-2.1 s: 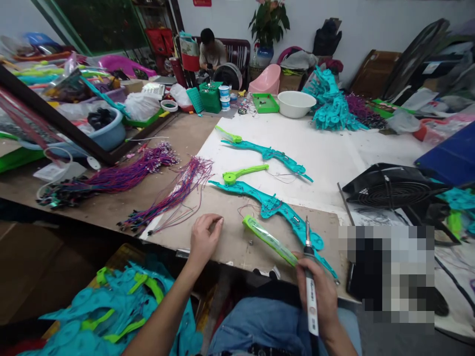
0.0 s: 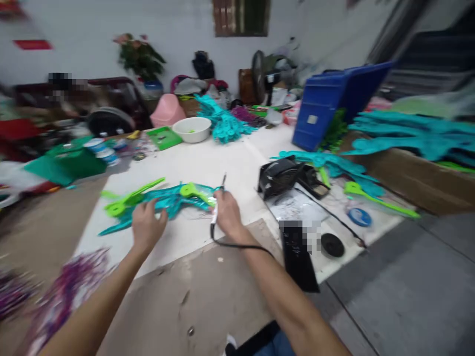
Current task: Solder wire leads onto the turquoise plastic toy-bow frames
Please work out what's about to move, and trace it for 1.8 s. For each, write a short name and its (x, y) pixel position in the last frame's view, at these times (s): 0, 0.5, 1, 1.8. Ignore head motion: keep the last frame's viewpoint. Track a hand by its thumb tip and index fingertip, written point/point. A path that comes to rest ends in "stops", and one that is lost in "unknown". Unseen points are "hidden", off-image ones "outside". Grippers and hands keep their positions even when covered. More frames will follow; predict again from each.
soldering iron: (217, 206) (372, 246) (392, 215) (390, 217)
green bow limb: (134, 197) (152, 182) (152, 182) hidden
turquoise toy-bow frame: (321, 161) (321, 161) (321, 161) (330, 162)
right hand: (216, 203)/(214, 199) (360, 226)/(356, 222) (384, 208)/(384, 204) (379, 208)/(380, 205)

